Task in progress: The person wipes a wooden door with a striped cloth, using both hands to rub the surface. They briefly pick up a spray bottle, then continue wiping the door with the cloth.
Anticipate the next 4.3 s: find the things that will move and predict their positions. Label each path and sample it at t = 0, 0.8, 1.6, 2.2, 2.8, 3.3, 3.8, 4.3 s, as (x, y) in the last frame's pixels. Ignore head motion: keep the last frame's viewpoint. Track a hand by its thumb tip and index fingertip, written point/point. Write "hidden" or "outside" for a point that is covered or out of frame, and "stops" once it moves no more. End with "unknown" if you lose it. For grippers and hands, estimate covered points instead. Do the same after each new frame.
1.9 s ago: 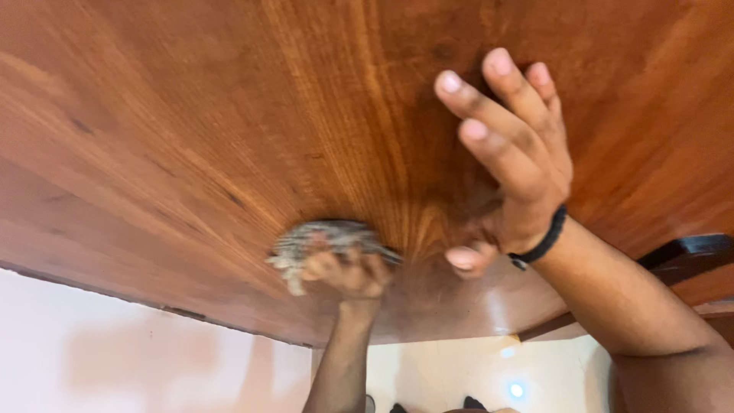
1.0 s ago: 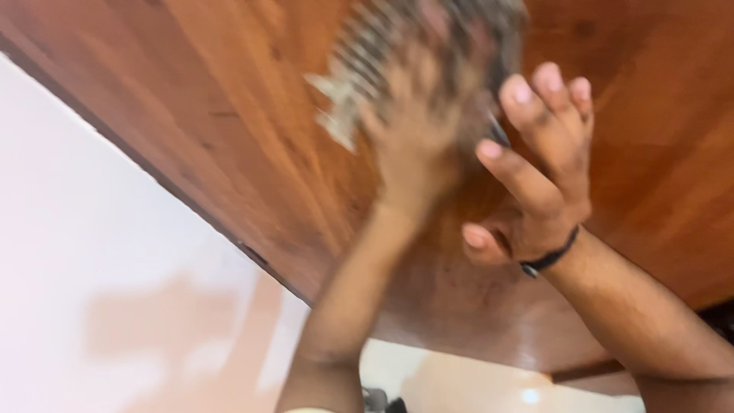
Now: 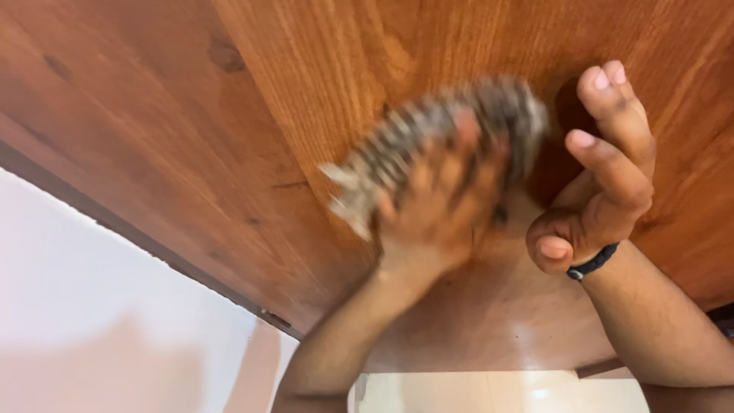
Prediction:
black and white striped cloth: (442, 147) (373, 217) (221, 170) (243, 100) (264, 158) (178, 180) (186, 225) (212, 245)
left hand: (485, 190)/(490, 151) (422, 232)/(401, 208) (275, 174)/(227, 137) (318, 132)/(281, 87) (317, 167)/(281, 136) (235, 183)/(182, 142) (245, 217)/(187, 199) (246, 246)/(206, 241)
right hand: (554, 249)/(582, 135) (505, 227)/(531, 110) (357, 236)/(382, 132) (347, 238)/(370, 130) (352, 231)/(354, 164) (272, 266)/(259, 193) (241, 264)/(237, 153) (246, 263)/(240, 152)

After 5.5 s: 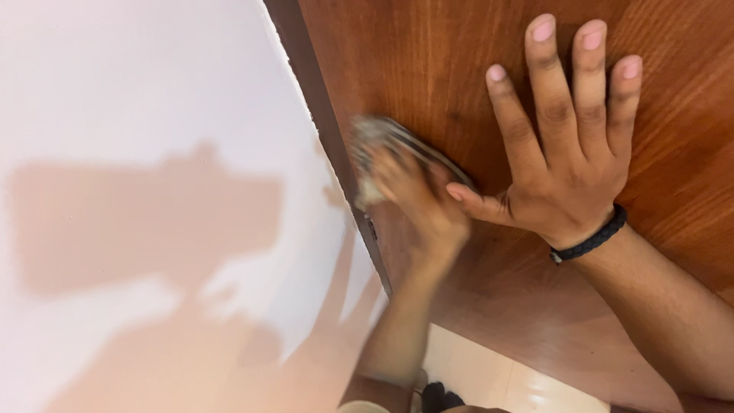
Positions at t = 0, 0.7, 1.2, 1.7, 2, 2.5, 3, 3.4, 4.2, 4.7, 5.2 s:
black and white striped cloth: (396, 155) (431, 232) (459, 243) (648, 137) (601, 139) (576, 78) (622, 59) (585, 90) (532, 246) (635, 206) outside
left hand: (439, 165)/(391, 136) (413, 221)/(428, 197) (445, 242)/(454, 222) (668, 197)/(665, 142) (667, 178)/(679, 123) (651, 125)/(647, 57) (711, 112)/(723, 50) (626, 101)/(648, 59) (567, 251)/(579, 242) (672, 218)/(692, 192) outside
right hand: (454, 183)/(501, 69) (519, 220)/(546, 144) (645, 252)/(684, 201) outside outside outside outside outside outside outside outside

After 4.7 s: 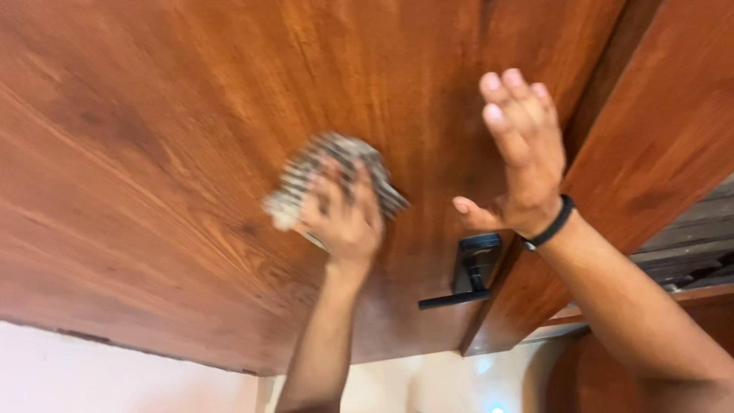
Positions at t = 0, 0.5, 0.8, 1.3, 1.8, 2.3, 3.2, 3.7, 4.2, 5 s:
black and white striped cloth: (333, 184) (439, 127) (525, 42) (528, 89) (482, 132) (443, 204) (544, 123) (548, 69) (612, 146) outside
left hand: (365, 179)/(357, 157) (475, 128)/(467, 82) (542, 61)/(533, 6) (560, 90)/(569, 43) (520, 134)/(533, 94) (478, 211)/(477, 187) (581, 132)/(596, 96) (581, 87)/(602, 54) (644, 175)/(665, 136) (727, 3)/outside
right hand: (455, 192)/(497, 105) (636, 155)/(708, 48) (641, 142)/(713, 36) (630, 137)/(708, 33) (616, 137)/(690, 41) (588, 159)/(630, 71) (681, 170)/outside (702, 157)/outside outside outside

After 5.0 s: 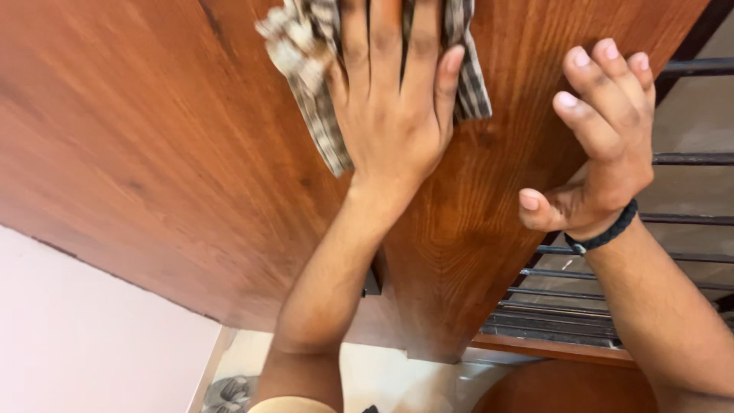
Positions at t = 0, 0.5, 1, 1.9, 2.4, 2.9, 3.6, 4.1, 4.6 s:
black and white striped cloth: (373, 57) (380, 72) (372, 85) (375, 114) (368, 71) (414, 59) (420, 201) (369, 194) (297, 235)
left hand: (444, 69)/(420, 14) (443, 95)/(417, 45) (440, 106)/(417, 61) (440, 142)/(404, 96) (443, 79)/(409, 24) (498, 66)/(465, 14) (460, 204)/(461, 189) (409, 205)/(398, 185) (262, 228)/(280, 200)
right hand: (520, 185)/(567, 92) (517, 185)/(558, 97) (500, 193)/(538, 107) (528, 215)/(561, 116) (568, 225)/(602, 120) (584, 235)/(617, 126) (603, 235)/(640, 129) (544, 235)/(565, 150) (335, 273)/(334, 244)

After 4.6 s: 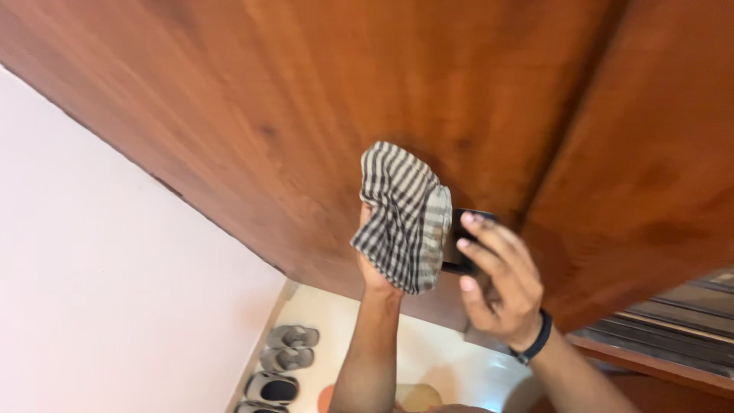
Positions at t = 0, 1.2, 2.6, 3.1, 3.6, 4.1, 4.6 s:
black and white striped cloth: (404, 218) (194, 19) (392, 123) (347, 156) (338, 46) outside outside
left hand: (367, 204)/(391, 177) outside (408, 132)/(404, 110) (380, 158)/(359, 169) (340, 73)/(357, 46) outside outside
right hand: (469, 273)/(470, 239) (323, 129)/(343, 86) (358, 102)/(381, 68) (341, 107)/(360, 77) (313, 99)/(329, 58) (309, 90)/(324, 54) (323, 99)/(333, 67)

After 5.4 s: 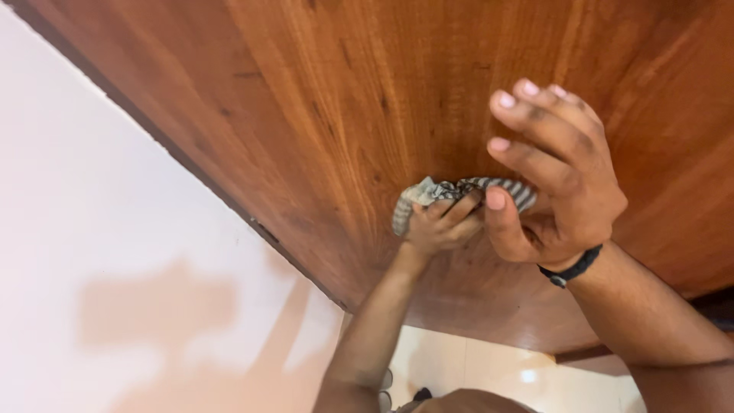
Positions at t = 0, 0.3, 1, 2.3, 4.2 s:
black and white striped cloth: (459, 197) (256, 97) (467, 73) (304, 125) hidden
left hand: (480, 205)/(490, 192) (280, 99)/(250, 76) (483, 81)/(485, 38) (327, 132)/(264, 135) unknown
right hand: (495, 181)/(502, 143) (496, 175)/(509, 132) (502, 171)/(514, 123) (427, 180)/(428, 146) (449, 144)/(480, 80)

